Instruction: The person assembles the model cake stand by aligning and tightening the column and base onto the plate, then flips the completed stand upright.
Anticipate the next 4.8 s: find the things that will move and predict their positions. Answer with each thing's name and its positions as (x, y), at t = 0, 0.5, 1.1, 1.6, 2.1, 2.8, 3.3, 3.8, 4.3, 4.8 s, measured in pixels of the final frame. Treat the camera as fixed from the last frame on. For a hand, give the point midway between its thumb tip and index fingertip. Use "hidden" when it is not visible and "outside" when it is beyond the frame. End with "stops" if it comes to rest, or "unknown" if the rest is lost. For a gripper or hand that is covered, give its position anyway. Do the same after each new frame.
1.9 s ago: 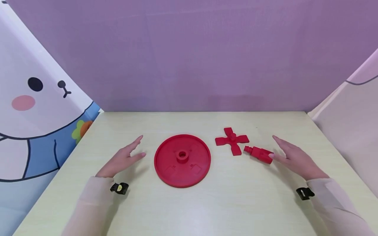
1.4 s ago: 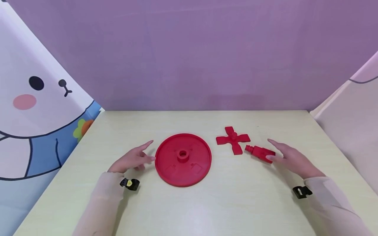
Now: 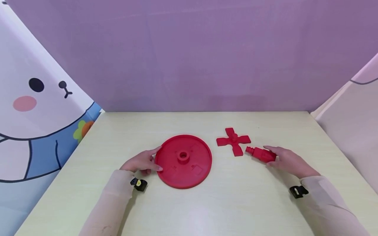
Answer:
red threaded column: (262, 155) (262, 155) (260, 155) (257, 153) (247, 153) (228, 153) (216, 153) (207, 150) (199, 150) (196, 151)
right hand: (265, 158) (264, 158) (262, 158) (260, 156) (250, 154) (231, 153) (220, 152) (210, 150) (202, 150) (199, 151)

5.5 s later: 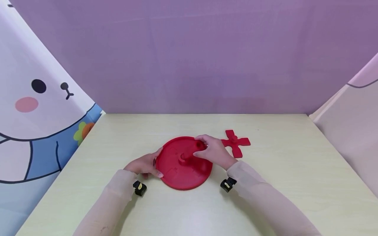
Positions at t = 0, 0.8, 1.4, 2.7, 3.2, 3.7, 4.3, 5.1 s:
red threaded column: (191, 149) (185, 148) stops
right hand: (193, 147) (181, 147) (179, 144) stops

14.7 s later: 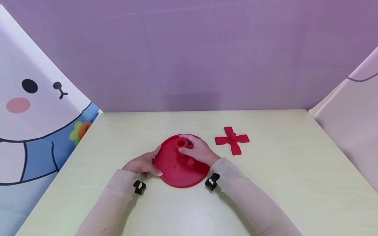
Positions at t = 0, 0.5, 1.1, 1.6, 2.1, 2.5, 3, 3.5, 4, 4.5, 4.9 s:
right hand: (178, 143) (178, 144) (178, 145) (177, 144) (176, 145) (177, 144) (217, 139) (236, 142) (236, 147) (234, 148) (239, 151)

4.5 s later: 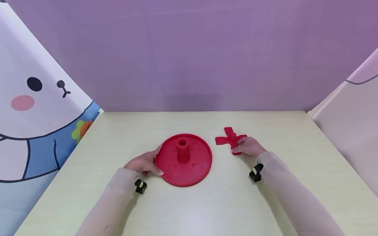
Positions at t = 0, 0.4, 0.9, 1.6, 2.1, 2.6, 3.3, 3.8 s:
red cross-shaped base: (232, 140) (232, 144) (236, 153) (236, 153) (235, 151) (233, 148) (229, 144) (223, 139)
right hand: (234, 148) (239, 151) (245, 158) (241, 158) (241, 154) (238, 149) (233, 145) (227, 140)

